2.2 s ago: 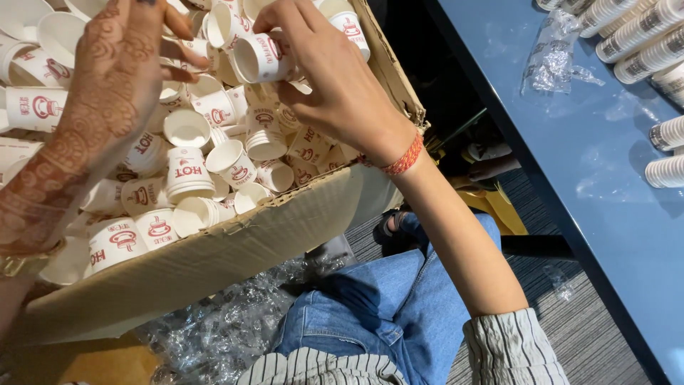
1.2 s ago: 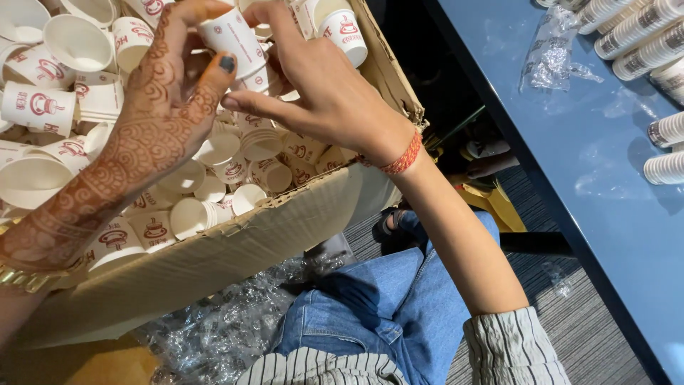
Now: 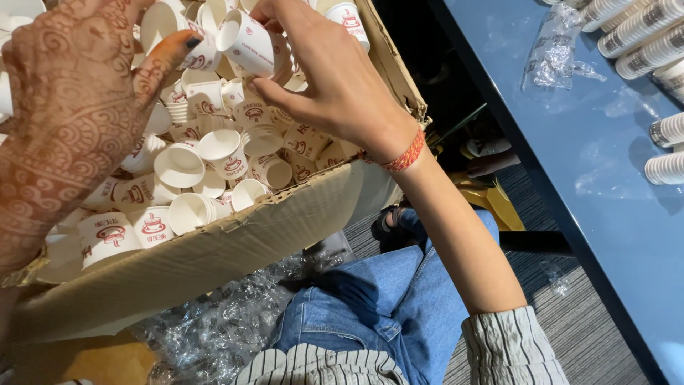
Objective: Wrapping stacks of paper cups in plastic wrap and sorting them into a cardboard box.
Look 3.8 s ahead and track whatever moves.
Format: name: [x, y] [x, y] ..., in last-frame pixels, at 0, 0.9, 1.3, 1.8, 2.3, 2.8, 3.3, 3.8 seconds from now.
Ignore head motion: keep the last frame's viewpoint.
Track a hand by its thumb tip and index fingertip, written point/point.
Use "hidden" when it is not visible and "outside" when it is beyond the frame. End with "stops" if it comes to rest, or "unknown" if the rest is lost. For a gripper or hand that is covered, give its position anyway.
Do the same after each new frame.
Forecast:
growing stack of white paper cups: [263, 53] [255, 95] [250, 89] [247, 56] [249, 62] [254, 55] [264, 62] [272, 68]
white paper cup with red print: [246, 45] [239, 89] [235, 81] [235, 49] hidden hidden hidden hidden
white paper cup with red print: [166, 30] [192, 33] [199, 16] [180, 10] [207, 35] [236, 37] [250, 57] hidden
white paper cup with red print: hidden hidden hidden hidden hidden hidden [224, 74] [229, 57]
left hand: [186, 62]/outside [156, 44]/[132, 10] [198, 66]/[163, 7] [196, 45]/outside [228, 73]/[216, 0] [210, 53]/[221, 4] [219, 115]/[212, 76] [242, 99]/[230, 13]
right hand: [257, 83]/[259, 18] [255, 126]/[229, 35] [247, 119]/[243, 36] [242, 89]/outside [244, 91]/outside [242, 94]/outside [267, 86]/[262, 26] [271, 97]/[257, 27]

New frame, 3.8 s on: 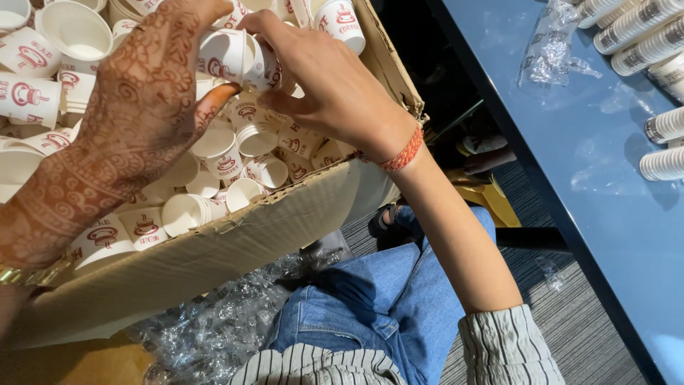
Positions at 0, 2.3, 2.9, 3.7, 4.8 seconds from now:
growing stack of white paper cups: [267, 66] [255, 89] [264, 82] [274, 74] [268, 86]
white paper cup with red print: hidden [214, 45] [227, 67] [266, 69] [260, 82]
short stack of nested paper cups: hidden hidden hidden [256, 147] [194, 67]
left hand: [237, 98]/[224, 11] [217, 96]/[188, 33] [244, 95]/[208, 31] [259, 170]/[251, 126] [232, 94]/[197, 41]
right hand: [266, 96]/[251, 25] [252, 125]/[264, 53] [251, 123]/[259, 44] [276, 107]/[300, 63] [275, 113]/[291, 61]

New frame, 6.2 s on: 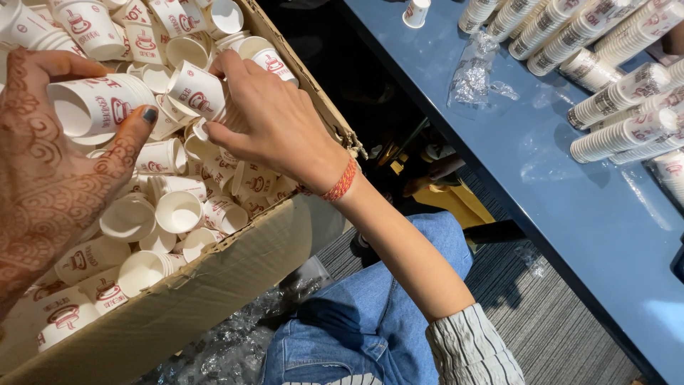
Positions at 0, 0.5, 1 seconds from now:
short stack of nested paper cups: [103, 107] [94, 95] [87, 84]

